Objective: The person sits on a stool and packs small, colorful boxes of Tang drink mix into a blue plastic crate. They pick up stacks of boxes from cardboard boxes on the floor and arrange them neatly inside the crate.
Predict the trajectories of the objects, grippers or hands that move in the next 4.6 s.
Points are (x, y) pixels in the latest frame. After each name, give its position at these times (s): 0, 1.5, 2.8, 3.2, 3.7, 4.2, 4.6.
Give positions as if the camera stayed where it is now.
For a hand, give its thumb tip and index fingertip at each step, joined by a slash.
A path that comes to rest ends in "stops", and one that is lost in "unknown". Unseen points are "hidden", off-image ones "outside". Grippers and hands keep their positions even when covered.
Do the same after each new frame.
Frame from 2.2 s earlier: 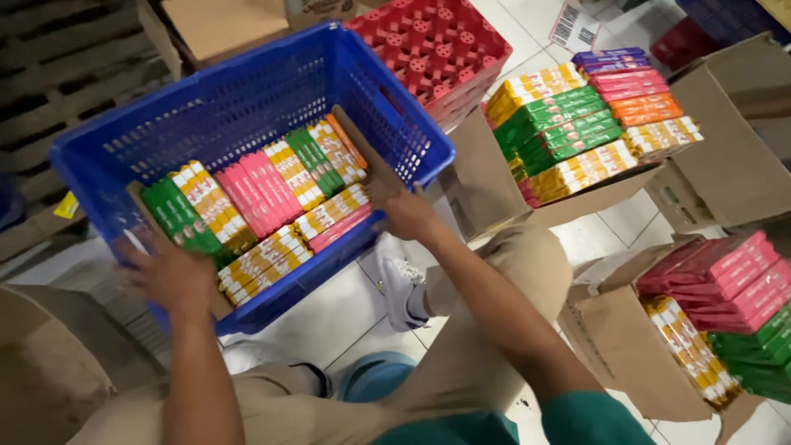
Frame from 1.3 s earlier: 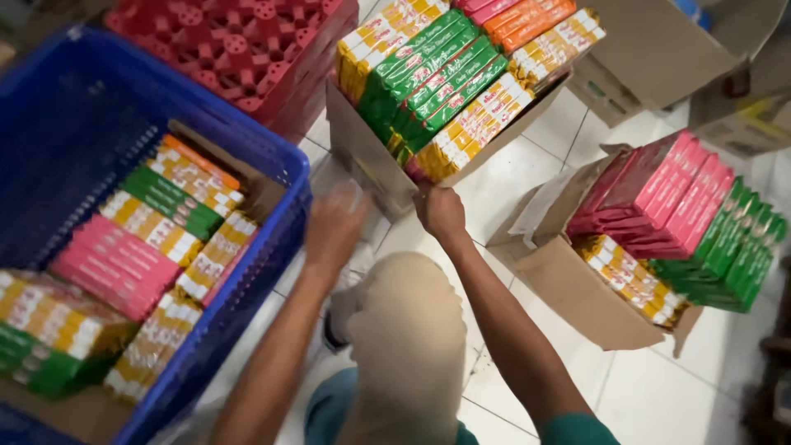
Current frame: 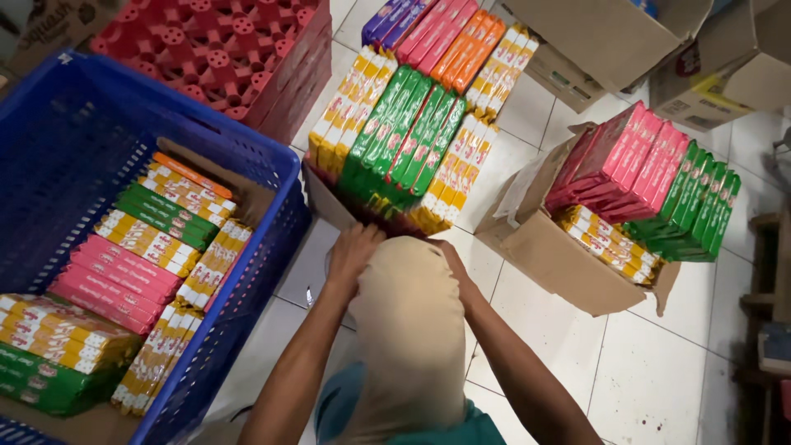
cardboard box of assorted wafer packs: (408, 142) (414, 173) (406, 155) stops
stack of yellow Tango packs: (456, 173) (456, 173) (266, 294) (129, 253) (171, 322) (157, 349) (154, 347)
stack of green Tango packs: (424, 142) (424, 142) (424, 142) (424, 142) (424, 142) (424, 142) (414, 161)
left hand: (374, 256)/(381, 239) (400, 264)/(405, 245) (268, 361)/(203, 309) (129, 317)/(57, 275) (180, 339)/(137, 312) (176, 313)/(172, 286) (287, 337)/(290, 305)
right hand: (424, 255)/(414, 244) (493, 249)/(468, 215) (270, 337)/(235, 261) (284, 255)/(279, 239) (264, 316)/(256, 302) (349, 195)/(351, 174) (427, 182)/(386, 169)

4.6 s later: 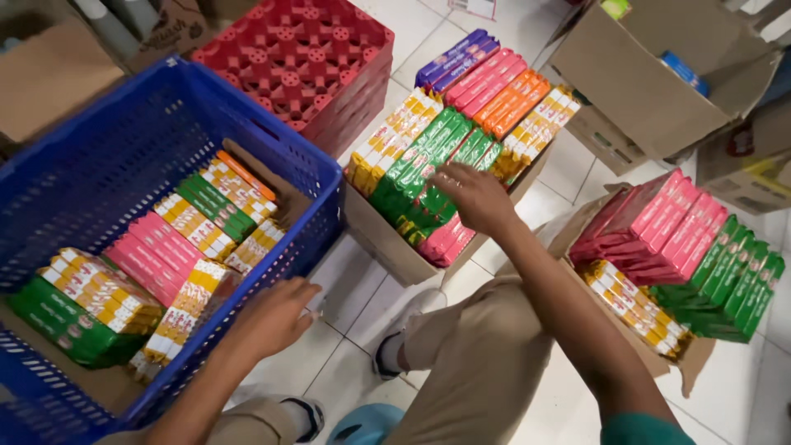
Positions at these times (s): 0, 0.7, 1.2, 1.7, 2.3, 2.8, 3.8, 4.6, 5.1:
stack of green Tango packs: (455, 179) (450, 203) (302, 224) (187, 201) (187, 244) (167, 251) stops
stack of green Tango packs: (420, 161) (420, 161) (420, 161) (420, 161) (420, 161) (420, 161) (415, 169) (409, 168) (222, 220)
left hand: (311, 320)/(319, 291) (316, 306)/(323, 281) (312, 300)/(275, 216) (181, 235)/(161, 191) (190, 258)/(167, 228) (232, 238)/(224, 218) (300, 320)/(301, 286) (324, 282)/(322, 252) (234, 244)/(227, 217)
right hand: (465, 199)/(429, 181) (471, 218)/(458, 180) (302, 260)/(282, 174) (318, 216)/(318, 199) (294, 238)/(290, 224) (392, 154)/(396, 136) (404, 156)/(418, 140) (419, 171)/(439, 117) (296, 230)/(298, 167)

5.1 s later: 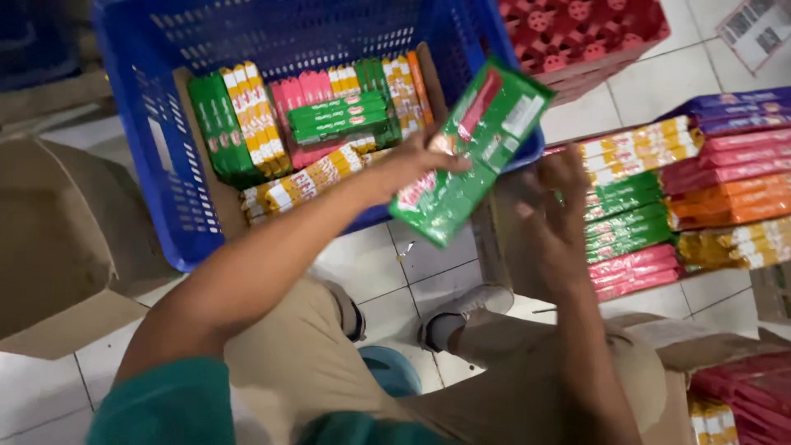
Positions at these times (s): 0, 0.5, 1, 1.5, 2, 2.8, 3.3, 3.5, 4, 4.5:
stack of green Tango packs: (472, 151) (407, 109) (402, 152) (401, 158) (431, 146) stops
stack of yellow Tango packs: (633, 148) (633, 148) (633, 148) (633, 148) (616, 155) (591, 153) (461, 151) (421, 108) (364, 110) (383, 138)
left hand: (453, 176)/(449, 141) (416, 115)/(393, 82) (405, 170)/(403, 134) (440, 154)/(435, 131) (438, 249)/(449, 215) (487, 191)/(486, 152) (454, 197)/(446, 104) (408, 139)/(401, 61) (364, 127)/(343, 95) (379, 154)/(371, 115)
right hand: (522, 203)/(577, 145) (507, 189)/(523, 159) (480, 207)/(488, 185) (635, 168)/(655, 154) (585, 137)/(606, 126) (581, 161)/(605, 137) (486, 187)/(489, 142) (490, 187)/(504, 137) (455, 210)/(456, 169) (457, 208)/(457, 167)

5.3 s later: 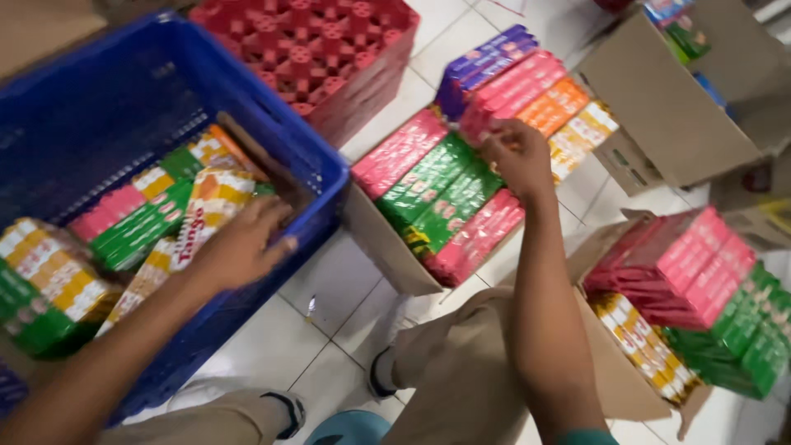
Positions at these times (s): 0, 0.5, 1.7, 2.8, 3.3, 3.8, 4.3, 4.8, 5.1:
blue plastic crate: (148, 222) (148, 222) (148, 222) (148, 222) (148, 222) (145, 214) (147, 216) (158, 220) (167, 226)
stack of yellow Tango packs: (578, 138) (563, 137) (516, 114) (140, 226) (118, 237) (111, 245) stops
left hand: (292, 240)/(289, 207) (295, 263)/(296, 240) (322, 247)/(309, 212) (152, 215)/(114, 204) (137, 246)/(119, 223) (191, 352)/(200, 307) (190, 349)/(195, 324) (193, 349)/(198, 336) (187, 345)/(191, 341)
right hand: (482, 140)/(488, 127) (539, 143)/(542, 130) (539, 155)/(575, 103) (279, 286)/(260, 239) (279, 274)/(262, 233) (216, 244)/(202, 219) (230, 300)/(237, 277) (182, 243)/(147, 220) (154, 250)/(74, 277)

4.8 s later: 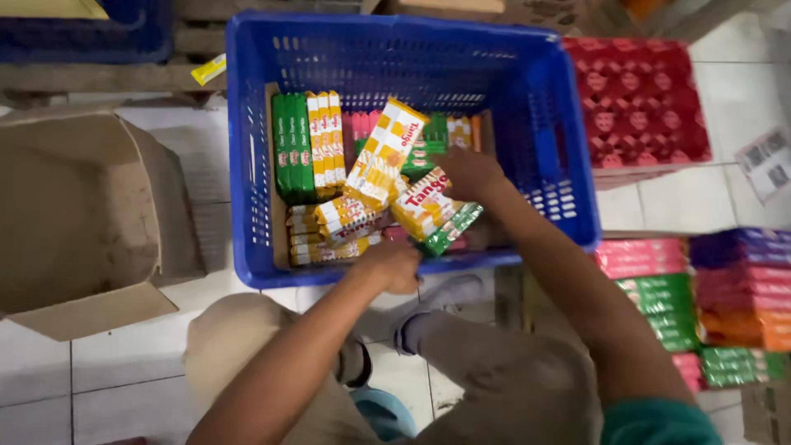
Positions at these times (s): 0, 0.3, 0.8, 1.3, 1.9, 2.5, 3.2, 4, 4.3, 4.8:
stack of yellow Tango packs: (352, 214) (352, 214) (352, 214) (352, 214) (352, 214) (349, 211) (331, 203) stops
stack of yellow Tango packs: (433, 198) (433, 198) (433, 198) (433, 198) (433, 198) (433, 198) (433, 198) (440, 189) (409, 208) (334, 239)
stack of yellow Tango packs: (386, 151) (386, 149) (388, 113) (395, 124) (413, 121) (422, 120) stops
left hand: (417, 282)/(412, 270) (419, 277)/(410, 272) (413, 274)/(414, 267) (409, 274)/(413, 264) (415, 277)/(413, 266) (415, 276)/(412, 271) (416, 272)/(409, 270) (421, 280)/(418, 261) (424, 265)/(432, 252) (428, 270)/(431, 258)
right hand: (441, 194)/(429, 157) (408, 178)/(354, 155) (402, 139)/(396, 88) (407, 143)/(389, 97) (422, 124)/(417, 104) (365, 221)/(345, 192) (344, 221)/(328, 188) (442, 217)/(403, 186) (413, 229)/(372, 192) (328, 247)/(306, 226)

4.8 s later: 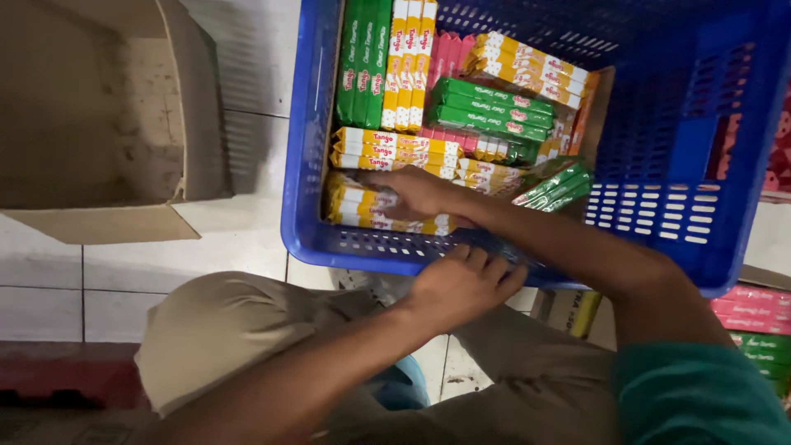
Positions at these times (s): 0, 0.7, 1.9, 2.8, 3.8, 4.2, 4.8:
blue plastic crate: (525, 124) (524, 120) (527, 114) (526, 113) (525, 108) (529, 113) (533, 108)
stack of green Tango packs: (494, 111) (494, 111) (490, 107) (451, 70) stops
stack of yellow Tango packs: (529, 70) (529, 70) (529, 70) (529, 70) (522, 68) (509, 68) (519, 62)
right hand: (382, 215)/(359, 182) (408, 183)/(409, 135) (481, 136)/(471, 77) (429, 69)/(454, 36) (501, 106)/(522, 49) (480, 68)/(524, 29) (474, 81)/(498, 32)

